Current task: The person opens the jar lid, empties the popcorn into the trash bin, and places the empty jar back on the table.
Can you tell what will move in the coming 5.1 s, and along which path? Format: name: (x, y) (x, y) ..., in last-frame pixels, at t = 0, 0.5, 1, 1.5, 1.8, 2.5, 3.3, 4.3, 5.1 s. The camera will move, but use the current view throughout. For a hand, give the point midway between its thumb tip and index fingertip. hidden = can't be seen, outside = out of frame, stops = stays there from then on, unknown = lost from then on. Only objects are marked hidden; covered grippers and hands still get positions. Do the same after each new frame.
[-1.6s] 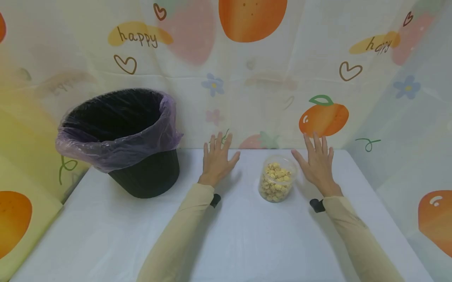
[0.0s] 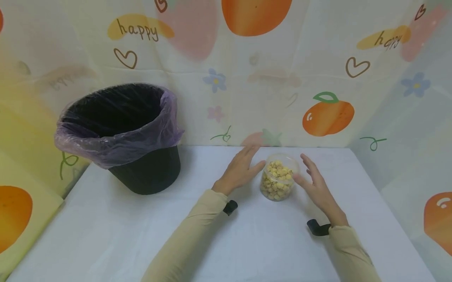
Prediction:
left hand: (259, 152) (267, 159) (273, 165) (276, 166) stops
right hand: (292, 163) (281, 177) (277, 178) (275, 178) stops

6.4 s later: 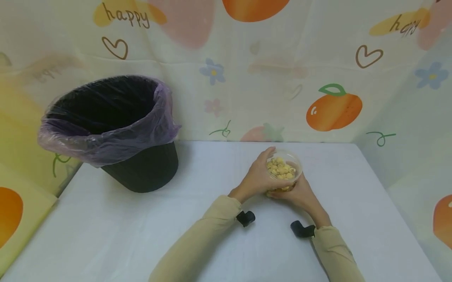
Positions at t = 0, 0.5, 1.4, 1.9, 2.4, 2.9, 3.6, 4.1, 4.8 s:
clear round jar lid: (284, 165) (284, 165) (285, 164) (284, 164) (285, 162) (282, 163) (281, 164) (275, 166) (265, 169)
left hand: (279, 163) (278, 163) (279, 162) (279, 162) (281, 159) (276, 160) (272, 162) (265, 165) (262, 169)

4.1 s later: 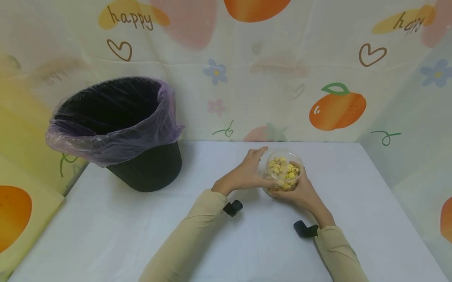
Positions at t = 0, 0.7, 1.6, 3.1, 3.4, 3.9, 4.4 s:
clear round jar lid: (278, 165) (268, 169) (245, 175) (239, 180) stops
left hand: (268, 164) (264, 168) (243, 172) (224, 153) (218, 146) (202, 132) (173, 116)

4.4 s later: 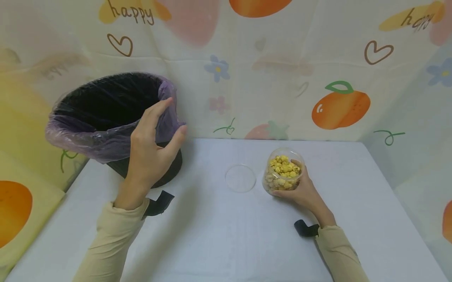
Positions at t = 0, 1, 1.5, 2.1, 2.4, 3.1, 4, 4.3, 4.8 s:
clear plastic popcorn jar: hidden hidden hidden (283, 171) (283, 171) (283, 171) (277, 162) (267, 152) (252, 132)
left hand: (174, 114) (80, 97) (64, 107) (67, 116) stops

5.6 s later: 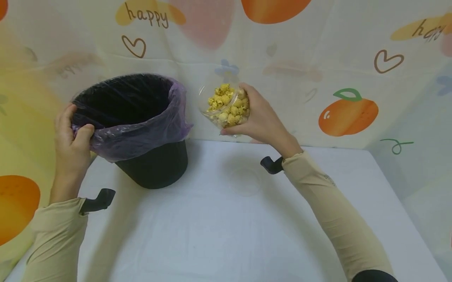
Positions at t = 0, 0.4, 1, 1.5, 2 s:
clear plastic popcorn jar: (225, 103) (202, 87) (184, 77) (178, 77) (162, 75)
right hand: (224, 109) (207, 92) (187, 80) (178, 74) (167, 74)

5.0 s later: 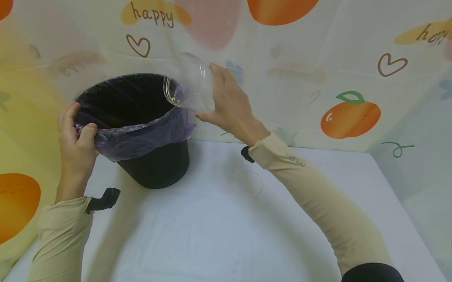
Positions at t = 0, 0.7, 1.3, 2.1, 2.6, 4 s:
clear plastic popcorn jar: (189, 85) (223, 114) (252, 139) (271, 170) (279, 182) (284, 188)
right hand: (199, 91) (227, 120) (250, 144) (269, 175) (277, 185) (288, 181)

